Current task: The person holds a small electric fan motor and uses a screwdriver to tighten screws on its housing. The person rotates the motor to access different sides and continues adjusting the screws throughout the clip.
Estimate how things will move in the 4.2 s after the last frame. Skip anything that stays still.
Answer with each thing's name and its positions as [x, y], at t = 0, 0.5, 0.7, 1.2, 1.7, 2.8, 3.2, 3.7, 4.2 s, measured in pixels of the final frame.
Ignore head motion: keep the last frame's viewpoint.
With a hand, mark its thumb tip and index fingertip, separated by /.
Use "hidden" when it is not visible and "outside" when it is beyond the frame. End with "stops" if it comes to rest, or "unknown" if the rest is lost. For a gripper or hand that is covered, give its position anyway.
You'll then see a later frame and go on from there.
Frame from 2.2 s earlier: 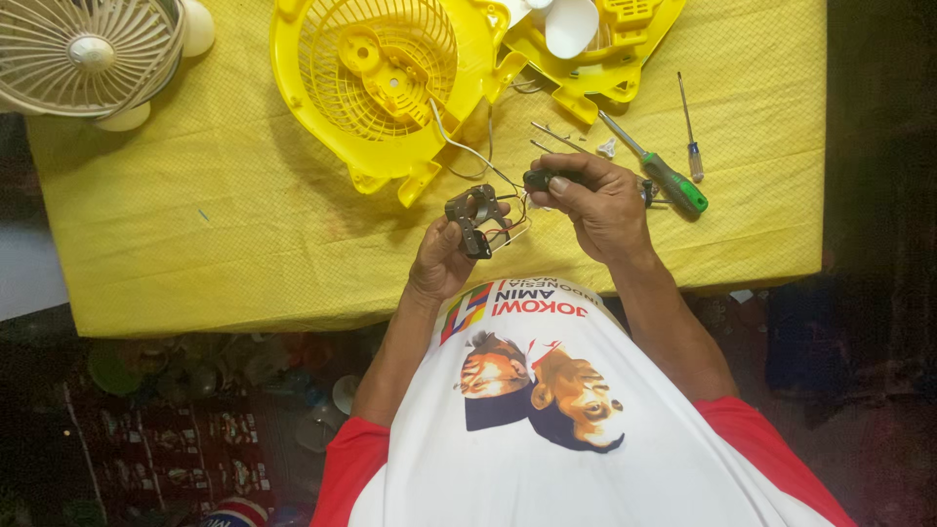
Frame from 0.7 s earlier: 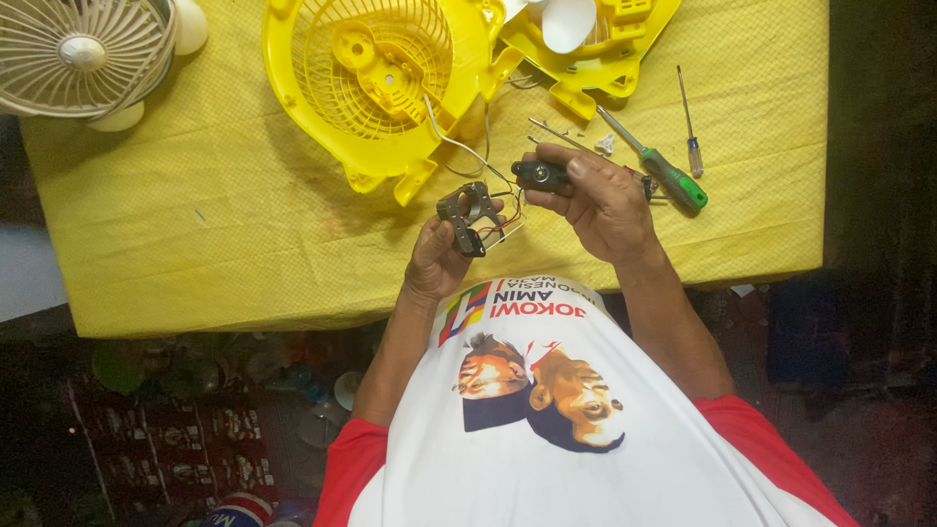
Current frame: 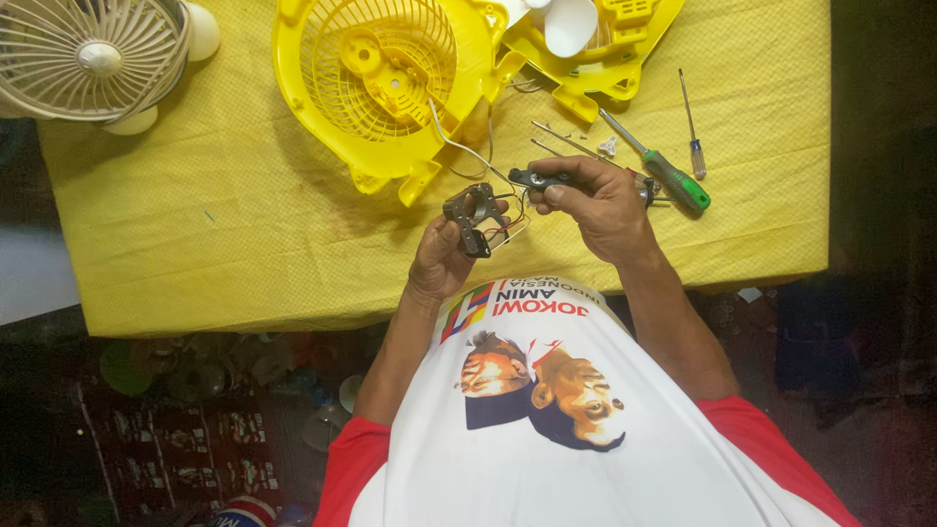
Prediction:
metal fan motor stator with coil: [474, 218] [475, 218] [479, 219] [483, 220] [480, 224] [482, 217] [479, 220] [480, 237] [482, 216]
black motor bearing bracket: [537, 180] [528, 193] [523, 194] [510, 199] [492, 217] [490, 215] [492, 218] [496, 233] [497, 210]
left hand: [454, 221]/[483, 190] [452, 225]/[484, 188] [459, 229]/[487, 192] [464, 231]/[490, 194] [465, 232]/[496, 195] [486, 247]/[489, 188] [498, 268]/[468, 184] [504, 282]/[468, 198] [514, 254]/[464, 177]
right hand: [549, 189]/[538, 167] [538, 206]/[531, 177] [532, 205]/[524, 172] [515, 217]/[508, 177] [493, 227]/[492, 204] [499, 230]/[494, 211] [502, 253]/[502, 201] [509, 266]/[496, 213] [515, 244]/[502, 194]

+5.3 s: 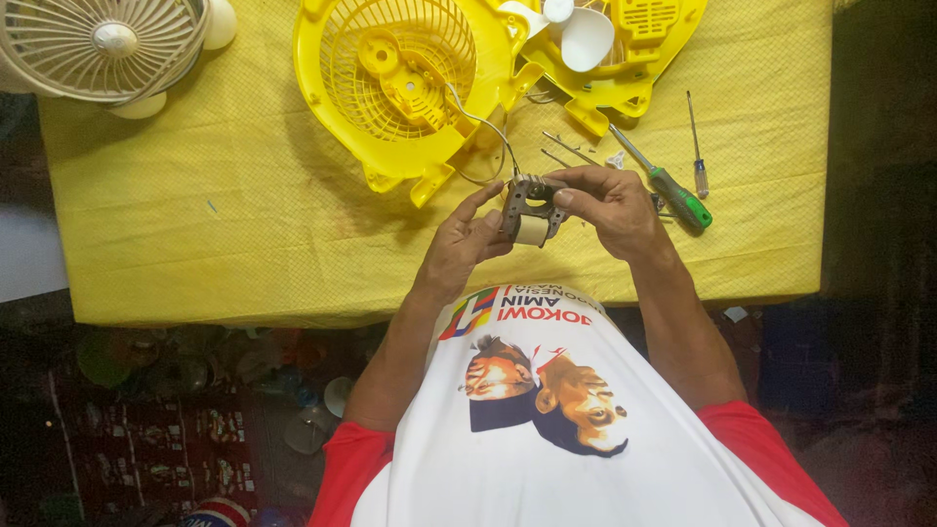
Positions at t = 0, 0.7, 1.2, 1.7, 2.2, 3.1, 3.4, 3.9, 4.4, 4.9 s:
metal fan motor stator with coil: [531, 211] [533, 220] [545, 215] [573, 228] [576, 229] [553, 215] [549, 208] [542, 191] stops
black motor bearing bracket: [539, 193] [534, 203] [545, 201] [576, 214] [576, 216] [554, 202] [549, 195] hidden hidden hidden
motor rotor with shaft and black bracket: [657, 205] [657, 205] [657, 205] [657, 205] [641, 223] [639, 213] [631, 208] [579, 204] [550, 197] [546, 192]
left hand: [492, 216]/[498, 189] [507, 223]/[514, 201] [520, 220]/[528, 198] [554, 227]/[561, 210] [558, 229]/[563, 212] [535, 219]/[542, 199] [530, 211]/[536, 192] [524, 207]/[522, 178] stops
right hand: [562, 197]/[549, 179] [554, 198]/[541, 189] [590, 200]/[580, 186] [673, 230]/[675, 218] [658, 234]/[660, 221] [642, 226]/[637, 222] [641, 226]/[635, 203] [596, 217]/[601, 217] [565, 210]/[571, 216] [541, 212]/[555, 207]

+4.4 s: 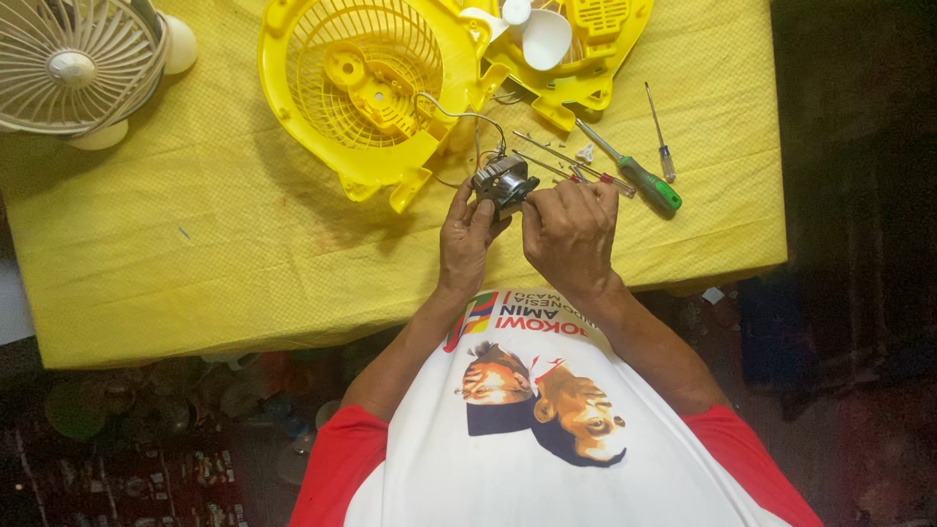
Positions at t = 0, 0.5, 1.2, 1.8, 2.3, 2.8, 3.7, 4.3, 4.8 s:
metal fan motor stator with coil: [499, 180] [503, 181] [509, 201] [507, 200] [515, 206] [510, 205] [513, 216] [507, 205] [510, 205]
motor rotor with shaft and black bracket: [511, 187] [506, 183] [509, 206] [508, 213] [516, 197] [515, 199] [525, 234] [519, 215] [517, 199]
left hand: [487, 204]/[482, 174] [490, 206]/[488, 174] [484, 218]/[493, 189] [486, 227]/[486, 188] [486, 218]/[497, 190] [466, 203]/[495, 190] [476, 217]/[508, 208] [474, 212]/[507, 202] [475, 202]/[516, 198]
right hand: [526, 200]/[533, 205] [504, 203]/[516, 197] [531, 215]/[530, 177] [528, 223]/[531, 187] [536, 207]/[536, 174] [535, 209]/[530, 175] [544, 229]/[542, 201] [539, 220]/[531, 186] [539, 197]/[535, 169]

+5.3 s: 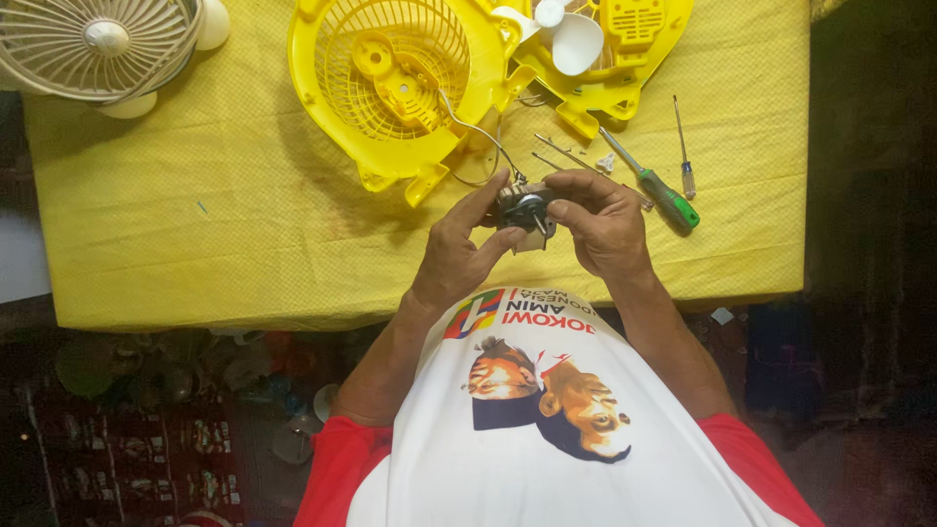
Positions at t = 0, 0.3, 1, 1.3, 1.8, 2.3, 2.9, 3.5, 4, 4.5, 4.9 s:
left hand: [516, 238]/[500, 179] [509, 232]/[506, 193] [510, 223]/[506, 181] [513, 215]/[503, 172] [509, 213]/[514, 184] [518, 221]/[519, 187] [514, 219]/[520, 184] [517, 217]/[520, 181] [512, 218]/[518, 181] stops
right hand: [556, 210]/[554, 183] [549, 223]/[549, 192] [566, 189]/[555, 171] [566, 186]/[559, 168] [579, 178]/[560, 170] [563, 205]/[561, 179] [566, 191]/[560, 176] [545, 200]/[533, 178] [539, 202]/[532, 187] [535, 210]/[528, 192] [544, 221]/[553, 169]

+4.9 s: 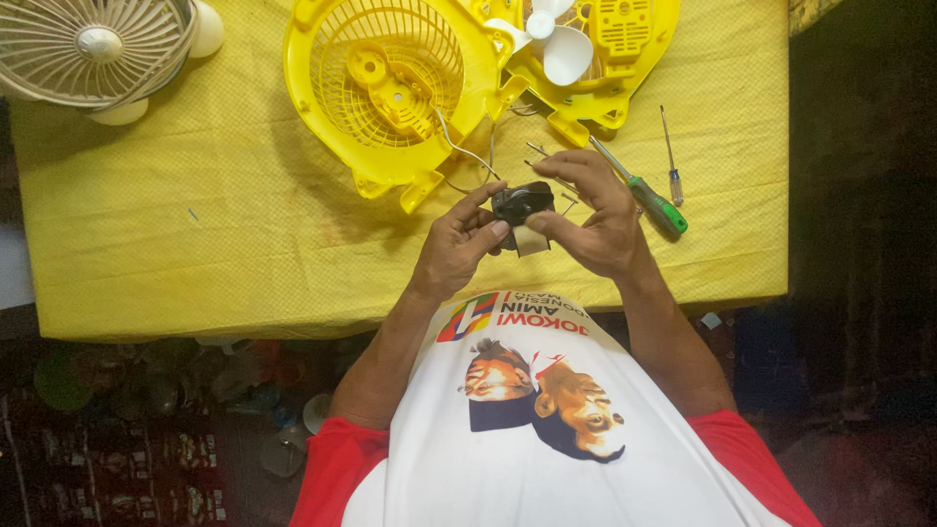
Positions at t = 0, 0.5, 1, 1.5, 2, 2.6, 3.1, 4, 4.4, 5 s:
metal fan motor stator with coil: [523, 217] [524, 210] [529, 212] [516, 207] [512, 192] [516, 193] [519, 199] [517, 184] [508, 182] [517, 189]
motor rotor with shaft and black bracket: [523, 201] [524, 210] [530, 214] [517, 201] [518, 204] [524, 208] [530, 215] [526, 200] [514, 184] [523, 193]
left hand: [502, 228]/[502, 188] [510, 243]/[492, 181] [513, 240]/[502, 192] [496, 224]/[492, 185] [490, 220]/[484, 184] [490, 214]/[487, 177] [491, 215]/[490, 186] [498, 213]/[485, 175] [496, 212]/[487, 175] [505, 216]/[498, 183]
right hand: [534, 223]/[543, 171] [544, 218]/[542, 180] [548, 216]/[545, 185] [537, 225]/[544, 188] [528, 224]/[531, 222] [533, 228]/[533, 219] [537, 230]/[527, 227] [544, 222]/[533, 219] [538, 216]/[543, 182] [527, 211]/[534, 200]

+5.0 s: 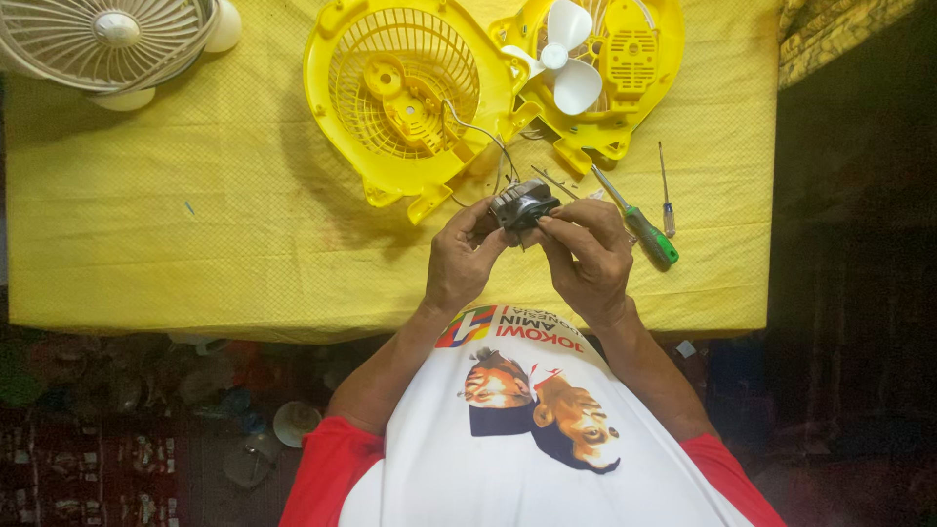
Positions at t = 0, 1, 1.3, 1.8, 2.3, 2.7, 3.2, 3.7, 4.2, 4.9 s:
right hand: [535, 230]/[545, 221] [542, 236]/[552, 232] [544, 234]/[554, 230] [538, 231]/[546, 220] [539, 235]/[550, 203] [540, 230]/[549, 228] [526, 240]/[552, 220] [539, 218]/[550, 235] [533, 221]/[545, 227] [554, 234]/[555, 189]

